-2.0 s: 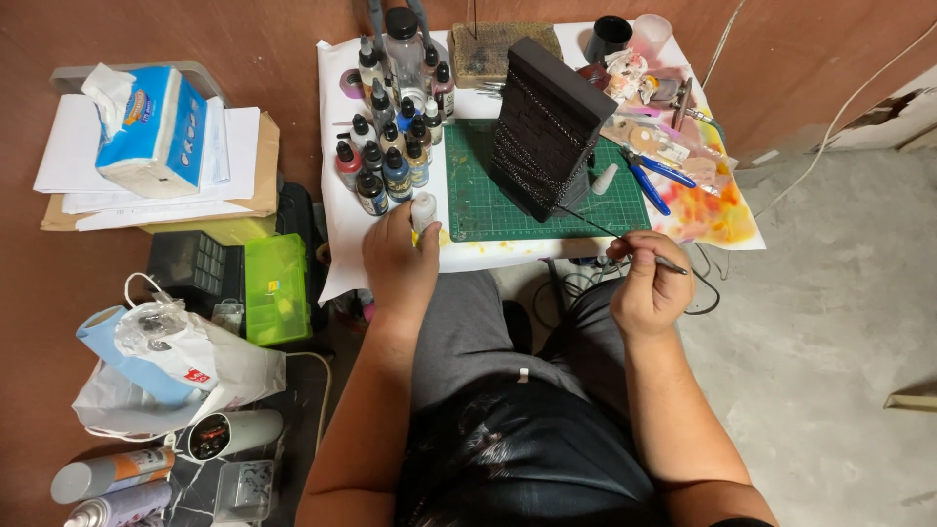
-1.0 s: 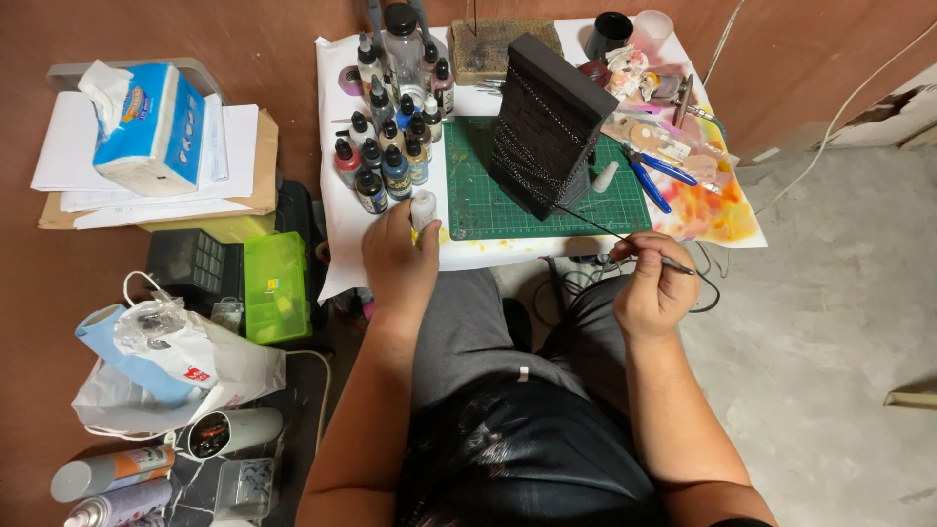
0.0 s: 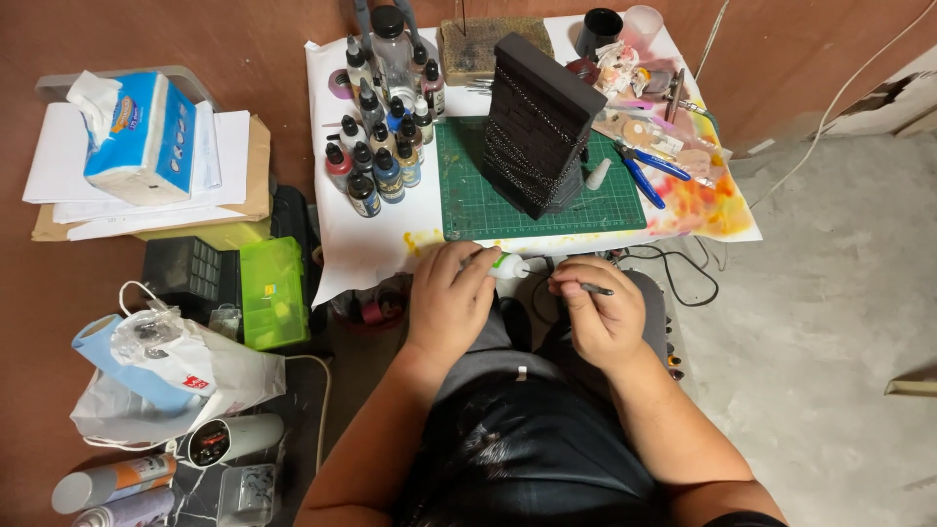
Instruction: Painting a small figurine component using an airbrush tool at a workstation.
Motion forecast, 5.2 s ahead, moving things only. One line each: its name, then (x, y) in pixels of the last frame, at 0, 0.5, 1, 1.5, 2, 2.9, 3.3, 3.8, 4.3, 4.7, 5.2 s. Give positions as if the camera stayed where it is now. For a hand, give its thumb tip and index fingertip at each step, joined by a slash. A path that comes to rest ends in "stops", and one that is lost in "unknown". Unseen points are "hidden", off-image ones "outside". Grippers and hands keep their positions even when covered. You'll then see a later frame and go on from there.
small white glue bottle: (502, 263) (496, 258) (491, 255) (495, 248) (440, 218) stops
thin metal applicator tool: (571, 281) (588, 257) (599, 251) (610, 243) (628, 231) (621, 229) (621, 230) (610, 240) (582, 256) (585, 257) (591, 253)
left hand: (485, 267)/(497, 246) (495, 264)/(494, 242) (494, 262)/(487, 238) (498, 258)/(487, 233) (450, 227)/(432, 205) stops
right hand: (567, 279)/(557, 278) (609, 254)/(590, 255) (639, 248)/(621, 246) (660, 244)/(642, 240) (671, 238)/(655, 233) (659, 234)/(645, 230) (660, 234)/(645, 231) (640, 245)/(628, 244) (584, 277)/(583, 266) (591, 276)/(586, 265) (599, 270)/(594, 260)

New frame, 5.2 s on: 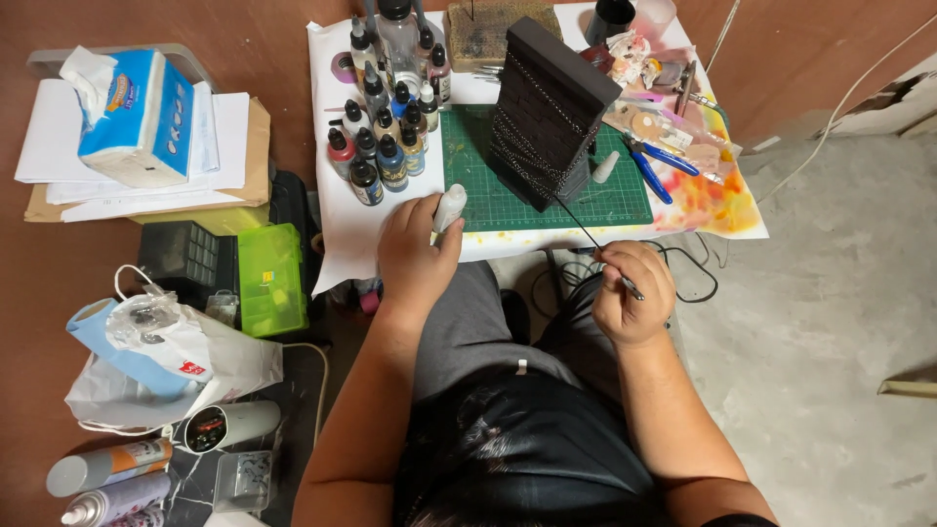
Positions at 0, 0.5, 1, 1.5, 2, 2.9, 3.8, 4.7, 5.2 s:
small white glue bottle: (449, 209) (449, 210) (473, 225) (512, 240) (494, 225) (465, 212) stops
thin metal applicator tool: (599, 249) (599, 248) (583, 256) (588, 255) (625, 241) (617, 233) (616, 234) (605, 240) (605, 240)
left hand: (458, 220)/(440, 196) (458, 220)/(441, 196) (471, 234)/(468, 211) (506, 248)/(512, 225) (495, 233)/(487, 208) (470, 222)/(457, 196) stops
right hand: (607, 266)/(602, 255) (611, 264)/(603, 255) (613, 267)/(596, 264) (596, 251)/(581, 252) (664, 246)/(645, 242) (641, 237)/(627, 236) (644, 240)/(629, 239) (620, 245)/(612, 243) (620, 246)/(612, 244)

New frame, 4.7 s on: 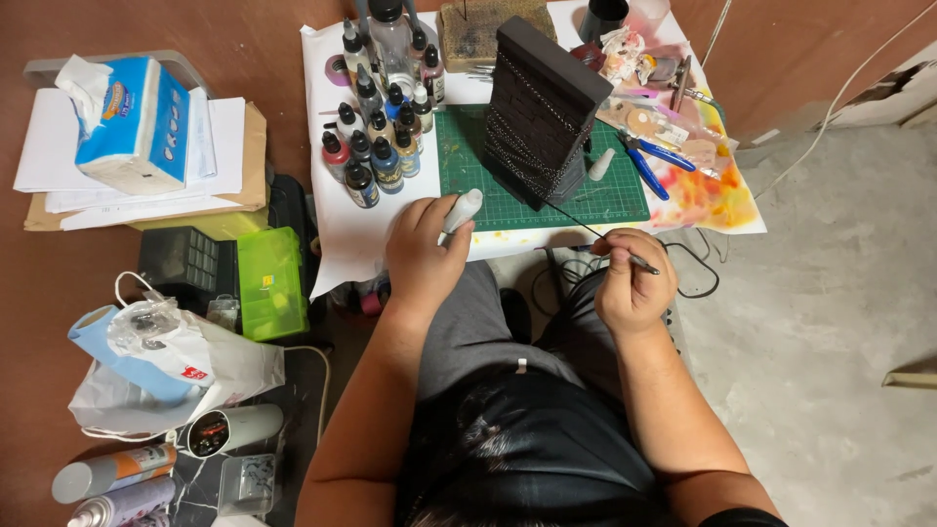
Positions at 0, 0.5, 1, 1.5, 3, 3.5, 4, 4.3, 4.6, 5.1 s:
small white glue bottle: (461, 212) (460, 211) (454, 211) (472, 225) (497, 223) (463, 210) stops
thin metal applicator tool: (602, 237) (601, 237) (610, 236) (649, 251) (657, 235) (641, 203) stops
left hand: (467, 224)/(455, 198) (468, 223)/(456, 198) (463, 223)/(449, 199) (474, 230)/(467, 207) (505, 234)/(496, 209) (471, 221)/(461, 198) stops
right hand: (617, 242)/(609, 240) (617, 243)/(609, 241) (630, 244)/(618, 240) (675, 253)/(654, 251) (671, 231)/(648, 228) (683, 209)/(661, 206) (672, 209)/(653, 209) (672, 213)/(653, 213) stops

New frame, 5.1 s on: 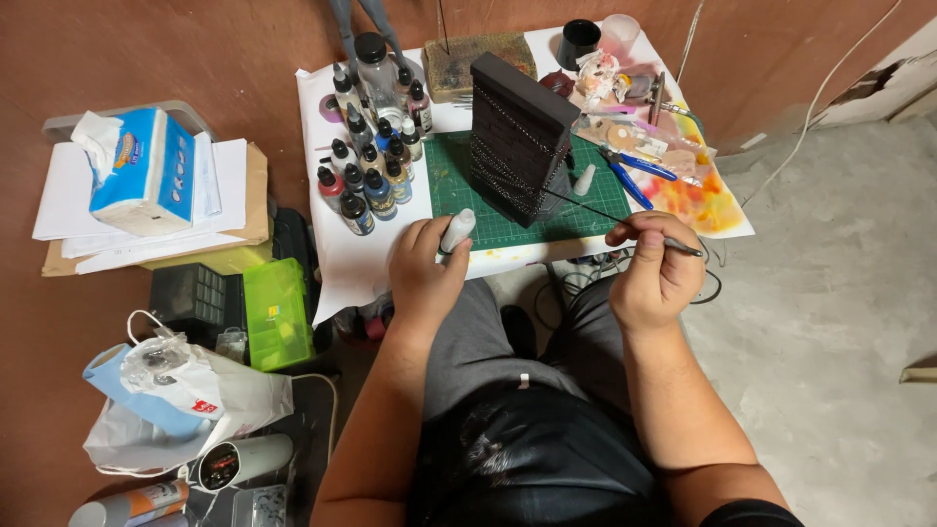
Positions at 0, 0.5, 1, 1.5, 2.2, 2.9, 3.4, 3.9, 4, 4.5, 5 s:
small white glue bottle: (455, 233) (456, 232) (457, 233) (456, 233) (456, 234) (460, 238) (496, 249) (497, 243) (496, 240) (477, 232) (474, 232)
thin metal applicator tool: (621, 221) (622, 224) (618, 225) (617, 225) (609, 233) (623, 263) (563, 258) (604, 244) (611, 241) (626, 219) (619, 221)
left hand: (463, 242)/(452, 221) (464, 244)/(452, 222) (464, 244)/(453, 221) (464, 244)/(453, 222) (464, 244)/(453, 222) (466, 246)/(456, 223) (486, 256)/(490, 235) (501, 251)/(491, 226) (503, 249)/(493, 223) (485, 243)/(474, 218) (483, 242)/(472, 219)
right hand: (653, 227)/(635, 225) (654, 228)/(636, 226) (649, 229)/(635, 229) (648, 230)/(633, 230) (633, 240)/(620, 238) (630, 253)/(612, 250) (561, 253)/(552, 256) (632, 242)/(611, 243) (649, 239)/(628, 240) (664, 225)/(645, 222) (649, 224)/(632, 225)

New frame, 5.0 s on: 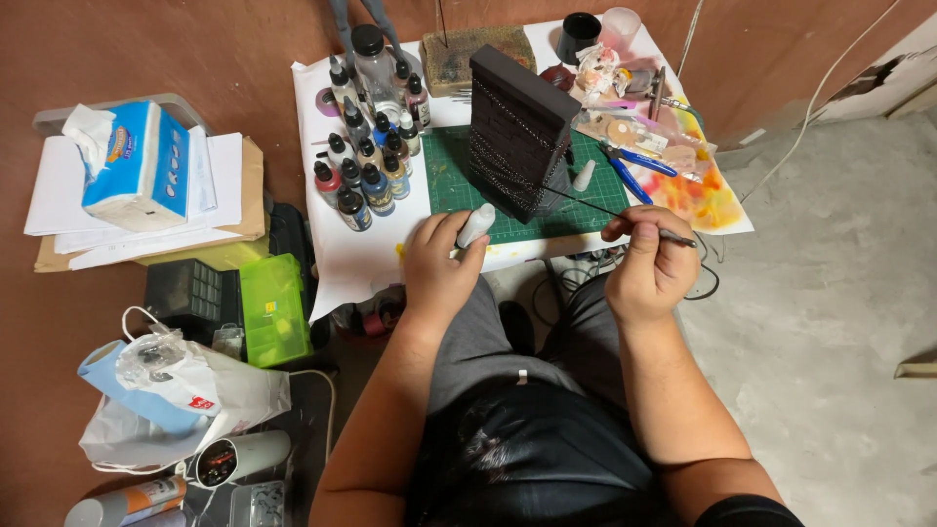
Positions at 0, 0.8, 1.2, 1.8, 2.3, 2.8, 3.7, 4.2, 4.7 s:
small white glue bottle: (473, 227) (474, 228) (474, 228) (414, 221) (408, 216) stops
thin metal applicator tool: (619, 215) (621, 219) (622, 219) (651, 214) (663, 213) (685, 213) (700, 223) stops
left hand: (482, 236)/(471, 214) (482, 237)/(471, 214) (481, 238)/(473, 214) (423, 229)/(403, 210) (422, 232)/(385, 208) (519, 112)/(526, 80) (519, 101)/(524, 65) (517, 100)/(523, 63) (517, 97)/(518, 61)
right hand: (650, 219)/(633, 219) (653, 223)/(635, 223) (654, 223)/(638, 222) (702, 217)/(680, 216) (717, 215)/(696, 212) (733, 217)/(712, 213) (752, 232)/(732, 226) stops

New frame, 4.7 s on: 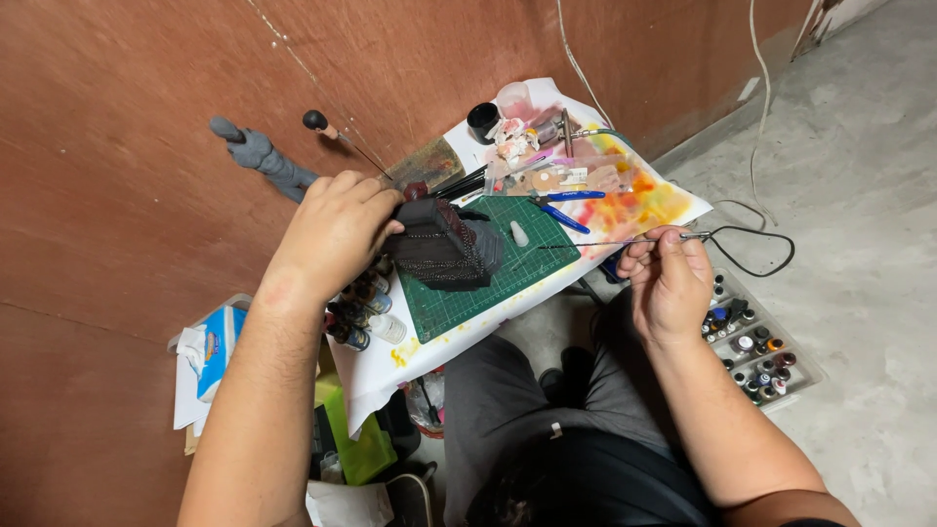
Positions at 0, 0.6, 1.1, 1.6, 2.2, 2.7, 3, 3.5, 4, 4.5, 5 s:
small white glue bottle: (387, 328) (387, 328) (387, 328) (387, 328) (387, 328) (387, 328) (387, 328) (387, 328) (387, 328) (381, 335) (404, 336)
thin metal applicator tool: (624, 242) (625, 244) (629, 245) (630, 246) (626, 246) (623, 247) (619, 249) (613, 250) (621, 248) (572, 257) (540, 278)
left hand: (404, 227)/(395, 203) (389, 231)/(394, 213) (368, 215)/(384, 214) (372, 216)/(385, 212) (371, 231)/(383, 208) (411, 212)/(405, 190) (415, 207)/(414, 184) (411, 188)/(413, 175) (349, 211)/(355, 202) (408, 335)/(359, 333) (418, 332)/(397, 327)
right hand: (674, 232)/(654, 234) (672, 235)/(653, 237) (679, 236)/(661, 238) (679, 235)/(658, 238) (675, 237)/(655, 238) (672, 236)/(652, 239) (666, 239)/(647, 242) (655, 239)/(641, 246) (660, 236)/(646, 244) (612, 241)/(597, 245) (577, 259)/(563, 266)

